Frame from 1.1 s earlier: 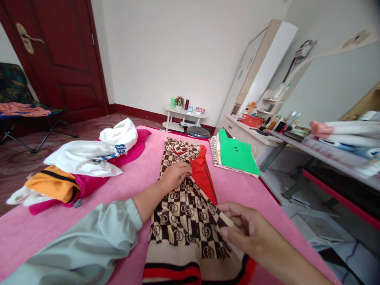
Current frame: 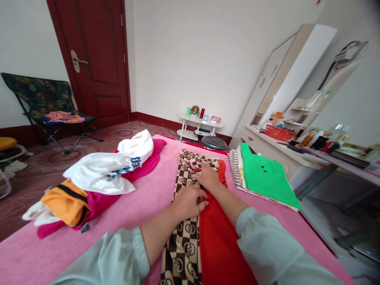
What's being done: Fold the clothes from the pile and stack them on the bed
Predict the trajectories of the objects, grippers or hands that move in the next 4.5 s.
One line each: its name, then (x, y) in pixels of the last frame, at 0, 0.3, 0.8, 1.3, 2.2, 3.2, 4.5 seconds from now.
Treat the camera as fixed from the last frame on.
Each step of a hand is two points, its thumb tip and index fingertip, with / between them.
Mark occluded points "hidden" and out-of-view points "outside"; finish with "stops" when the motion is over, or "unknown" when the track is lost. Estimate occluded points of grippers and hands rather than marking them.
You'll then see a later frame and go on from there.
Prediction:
red and brown checkered shirt: (201, 218) (200, 218) (199, 215) (201, 215) (199, 212) (199, 211) (208, 244)
left hand: (206, 203)/(207, 200) (199, 193)/(202, 186) (204, 187)/(207, 181) (208, 181)/(211, 175) (200, 183)/(201, 168) (196, 181)/(197, 175) outside
right hand: (195, 175)/(199, 167) (207, 166)/(209, 168) (221, 170)/(222, 173) (227, 170)/(225, 168) (205, 163)/(200, 164) (200, 164)/(195, 161) outside

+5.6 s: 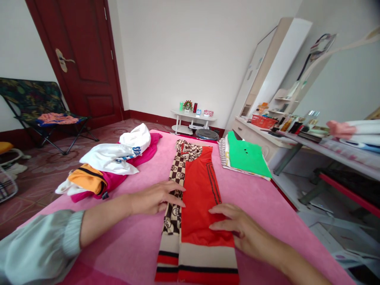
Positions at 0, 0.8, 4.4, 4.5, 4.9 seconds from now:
red and brown checkered shirt: (191, 198) (194, 165) (185, 179) (186, 180) (192, 183)
left hand: (166, 204)/(186, 208) (185, 151)/(183, 146) (220, 225)/(218, 214) (221, 222)/(220, 215) (193, 184)/(193, 173)
right hand: (224, 235)/(212, 229) (207, 150)/(208, 147) unknown

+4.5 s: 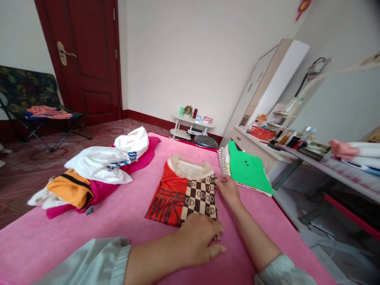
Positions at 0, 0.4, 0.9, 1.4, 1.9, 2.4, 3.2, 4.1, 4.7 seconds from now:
red and brown checkered shirt: (185, 193) (191, 196) (185, 196) (186, 196) (186, 193) (187, 192) (187, 192) (188, 198) (200, 190)
left hand: (225, 251)/(223, 240) (192, 198)/(193, 185) (165, 171)/(164, 170) (166, 170)/(165, 170) (171, 162)/(168, 163) (167, 169)/(162, 172) (168, 181)/(162, 174) (176, 179)/(180, 169) (220, 249)/(221, 238)
right hand: (217, 180)/(220, 176) (212, 182)/(210, 176) (217, 188)/(217, 183) (201, 194)/(197, 191) (175, 222)/(172, 224) (173, 218)/(171, 218) (172, 225)/(166, 219) (209, 191)/(209, 179) (202, 189)/(206, 181)

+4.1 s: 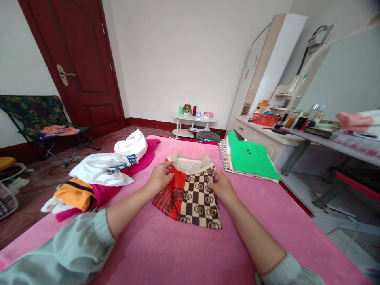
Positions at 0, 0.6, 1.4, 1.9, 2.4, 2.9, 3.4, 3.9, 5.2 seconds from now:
red and brown checkered shirt: (188, 192) (198, 183) (258, 143) (254, 148) (252, 149) (250, 150) (250, 153) (252, 156) hidden
left hand: (175, 175)/(178, 165) (219, 237)/(221, 227) (189, 176)/(193, 172) stops
right hand: (209, 183)/(209, 172) (202, 182)/(205, 174) (262, 132)/(257, 128) (255, 140)/(253, 140) unknown

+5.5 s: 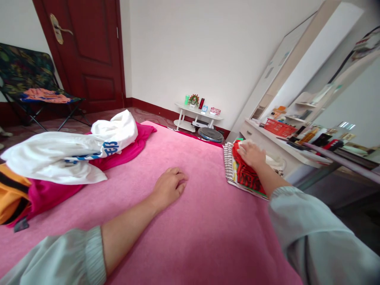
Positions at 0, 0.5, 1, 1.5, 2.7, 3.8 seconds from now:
red and brown checkered shirt: (252, 170) (269, 176) stops
white T-shirt with blue lettering: (72, 152) (72, 152) (72, 152) (63, 149) (176, 190) (172, 179)
left hand: (183, 184)/(188, 181) (183, 184)/(187, 182) (181, 184)/(187, 183) (125, 147)/(124, 130) (168, 185)/(170, 168) (156, 151)/(152, 145)
right hand: (237, 152)/(239, 149) (211, 179)/(212, 169) (186, 201)/(190, 186) (188, 202)/(188, 189) (226, 190)/(231, 183) (268, 189)/(275, 185)

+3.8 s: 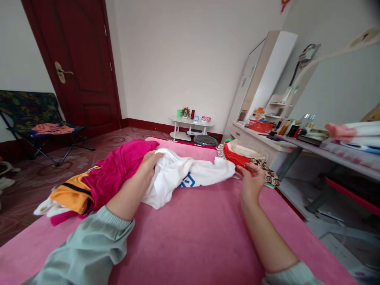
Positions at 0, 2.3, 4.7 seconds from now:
white T-shirt with blue lettering: (181, 174) (197, 183) (202, 189)
left hand: (167, 156)/(164, 153) (167, 151)/(165, 149) (209, 178)/(216, 163)
right hand: (244, 168)/(248, 165) (248, 160)/(247, 155) (216, 168)/(214, 160)

